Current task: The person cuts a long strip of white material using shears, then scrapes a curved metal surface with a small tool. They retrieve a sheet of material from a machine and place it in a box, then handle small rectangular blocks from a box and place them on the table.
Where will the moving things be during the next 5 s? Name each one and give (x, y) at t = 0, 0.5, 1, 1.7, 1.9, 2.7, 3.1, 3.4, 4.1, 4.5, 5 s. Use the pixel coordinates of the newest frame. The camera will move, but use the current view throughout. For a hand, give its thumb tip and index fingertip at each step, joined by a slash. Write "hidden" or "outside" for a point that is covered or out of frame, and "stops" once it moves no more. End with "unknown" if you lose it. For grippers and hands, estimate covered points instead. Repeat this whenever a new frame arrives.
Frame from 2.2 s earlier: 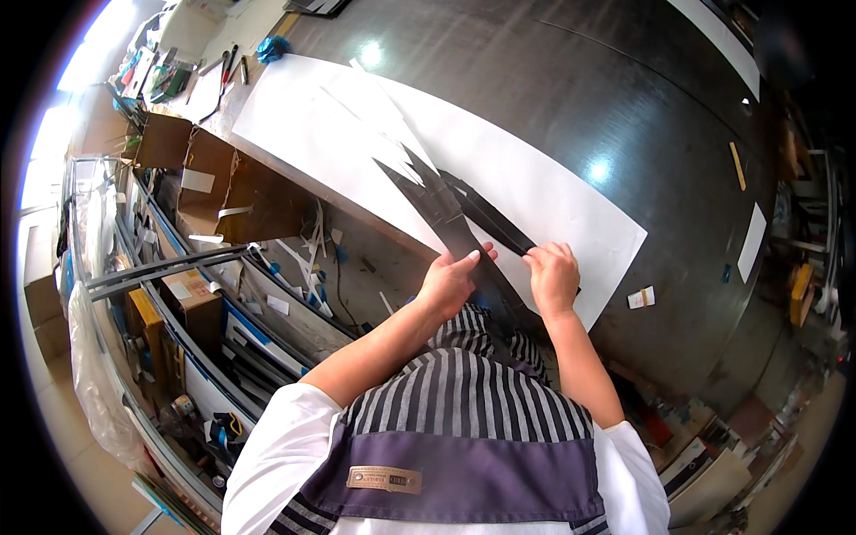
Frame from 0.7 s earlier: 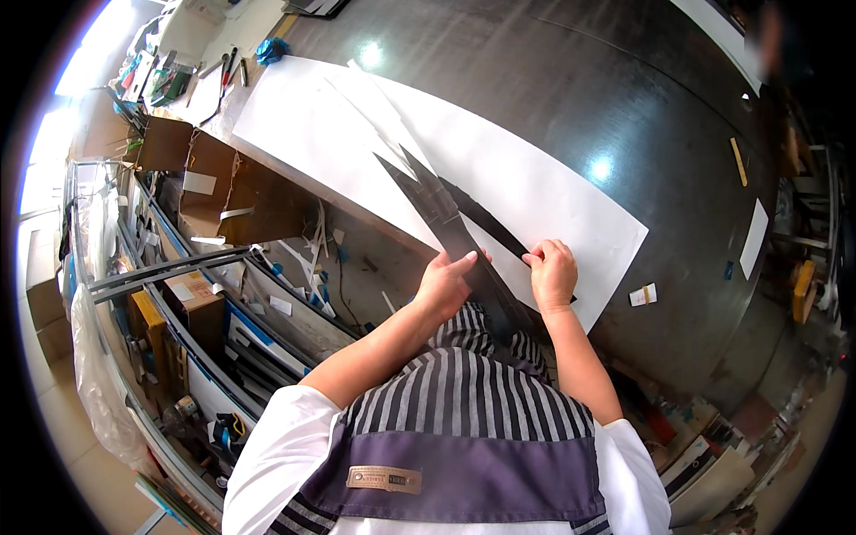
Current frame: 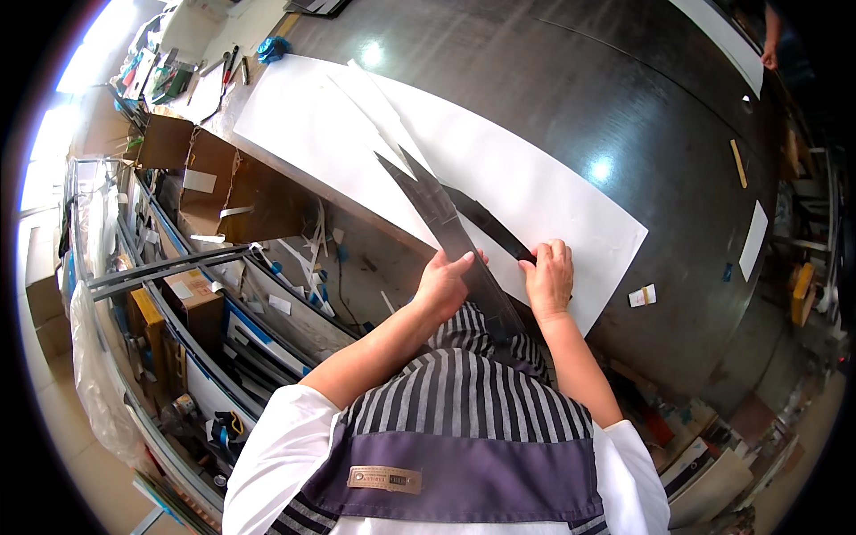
bundle of long black and white strips: (436, 205) (438, 207) (446, 206) (450, 210) (446, 229) (390, 430) (360, 445) (293, 428) (277, 434) (275, 426) hidden
left hand: (468, 251)/(473, 247) (468, 251)/(474, 247) (490, 258)/(490, 255) (401, 173)/(439, 159) (399, 187)/(422, 181) (352, 452)/(365, 441) (323, 453)/(323, 448) (264, 419)/(261, 411) (275, 422)/(268, 419) (300, 439)/(283, 436) (301, 449)/(281, 451)
right hand: (524, 260)/(534, 253) (519, 270)/(518, 267) (499, 291)/(492, 256) (533, 337)/(523, 302) (552, 333)/(540, 300) (494, 373)/(474, 366) (447, 428)/(430, 421) (374, 443)/(357, 432) (317, 457)/(310, 451) (334, 475)/(334, 454) (439, 407)/(437, 393)

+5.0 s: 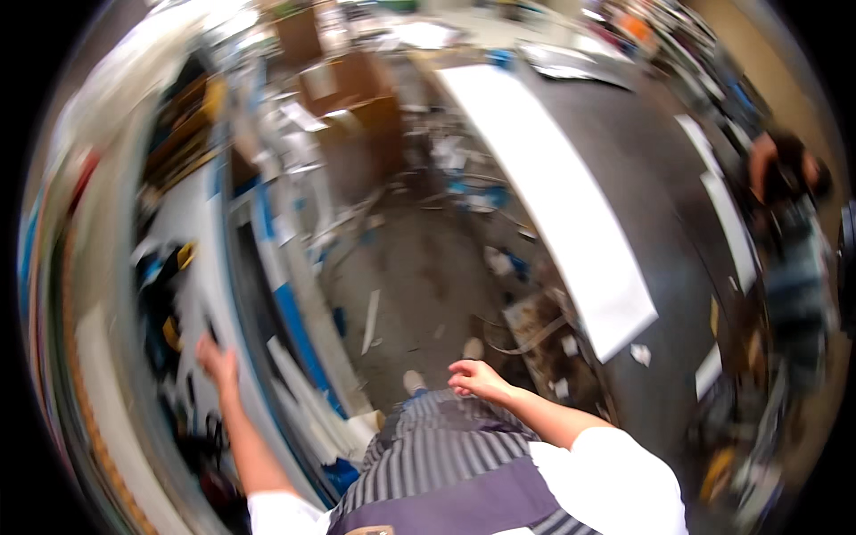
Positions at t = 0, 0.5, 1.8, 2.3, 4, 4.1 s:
small white packet with yellow band: (641, 354) (637, 357) (602, 455) (624, 482) (676, 458) (681, 452)
left hand: (226, 350)/(203, 334) (473, 365)/(486, 344) (589, 407)/(614, 391) (620, 397)/(626, 368) (655, 408)/(657, 395) (656, 407)/(656, 395)
right hand: (452, 380)/(449, 371) (636, 361)/(637, 349) (591, 458)/(596, 450) (616, 484)/(618, 476) (673, 465)/(674, 455) (678, 461)/(678, 451)

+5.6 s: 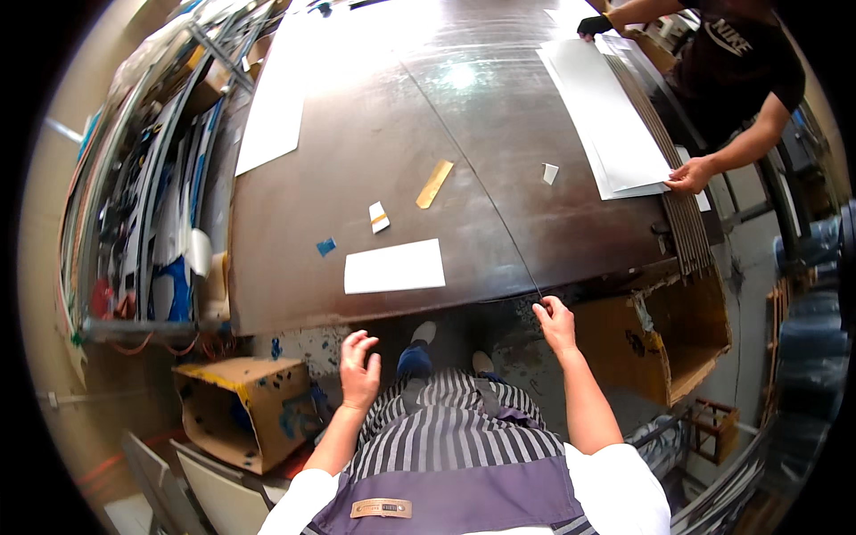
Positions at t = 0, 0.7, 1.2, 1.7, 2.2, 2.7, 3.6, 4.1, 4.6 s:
long thin black strand: (484, 191) (489, 191) (456, 150) (456, 150) (456, 150) (456, 150) (456, 150) (456, 150) (494, 202)
left hand: (376, 355)/(374, 340) (399, 381)/(392, 366) (414, 233)/(419, 221) (458, 204)/(457, 203) (421, 220)/(426, 217) (308, 245)/(309, 239) (454, 290)/(463, 267) stops
right hand: (538, 305)/(543, 302) (545, 323)/(545, 318) (523, 311)/(544, 291) (533, 334)/(547, 318) (527, 314)/(535, 295) (518, 280)/(543, 262) (517, 283)/(538, 263) (571, 324)/(579, 314) (561, 339)/(562, 331)

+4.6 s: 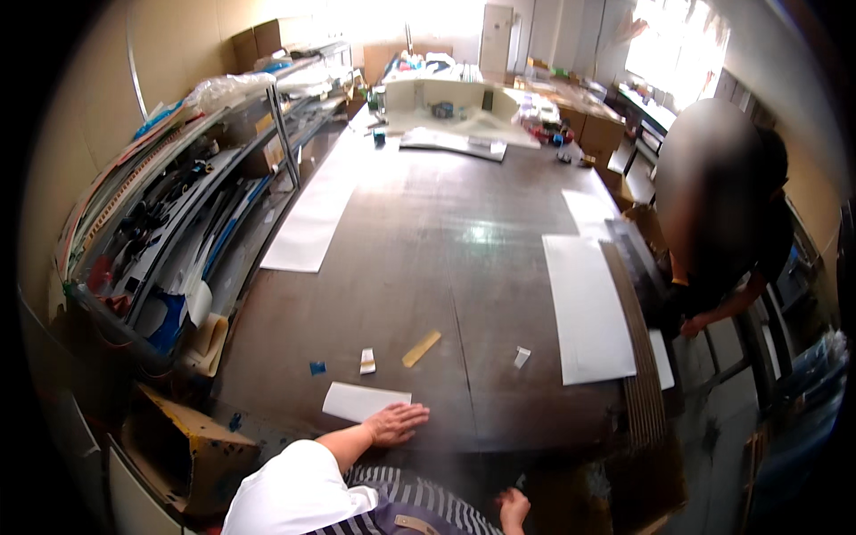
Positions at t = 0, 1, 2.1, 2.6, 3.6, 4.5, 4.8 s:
yellow-brown tape strip: (421, 348) (431, 349) (447, 380) (454, 344) (461, 374) (452, 351) (452, 345)
long thin black strand: (467, 374) (460, 348) (459, 371) (456, 368) (459, 366) (455, 370) (455, 373)
left hand: (412, 432)/(427, 418) (431, 361)/(425, 355) (442, 387)/(434, 382) (452, 348)/(443, 345) (454, 370)/(444, 366) (447, 355)/(437, 352) (447, 347)/(439, 343)
right hand: (505, 495)/(507, 488) (481, 500)/(484, 494) (475, 532)/(478, 525) (476, 533)/(480, 526) outside/(492, 532) outside outside/(477, 534)

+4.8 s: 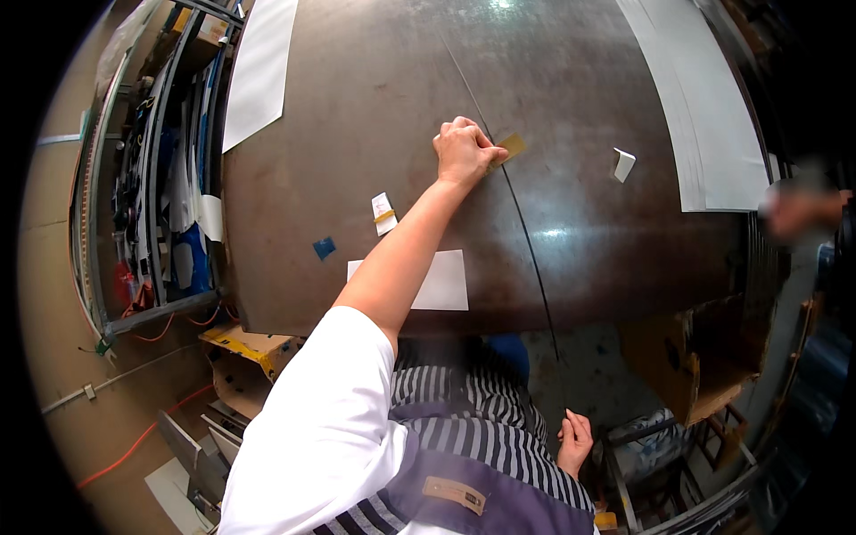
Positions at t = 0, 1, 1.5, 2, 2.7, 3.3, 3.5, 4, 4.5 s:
yellow-brown tape strip: (507, 150) (518, 186) (533, 226) (514, 178) (528, 215) (503, 151) (536, 228) (517, 181) (497, 149)
long thin black strand: (527, 234) (526, 237) (528, 250) stops
left hand: (500, 153)/(486, 150) (513, 191)/(495, 192) (523, 221)/(505, 219) (511, 190)/(495, 189) (519, 217)/(503, 215) (503, 165)/(487, 167) (526, 226)/(510, 225) (510, 185)/(495, 184) (494, 157)/(476, 161)

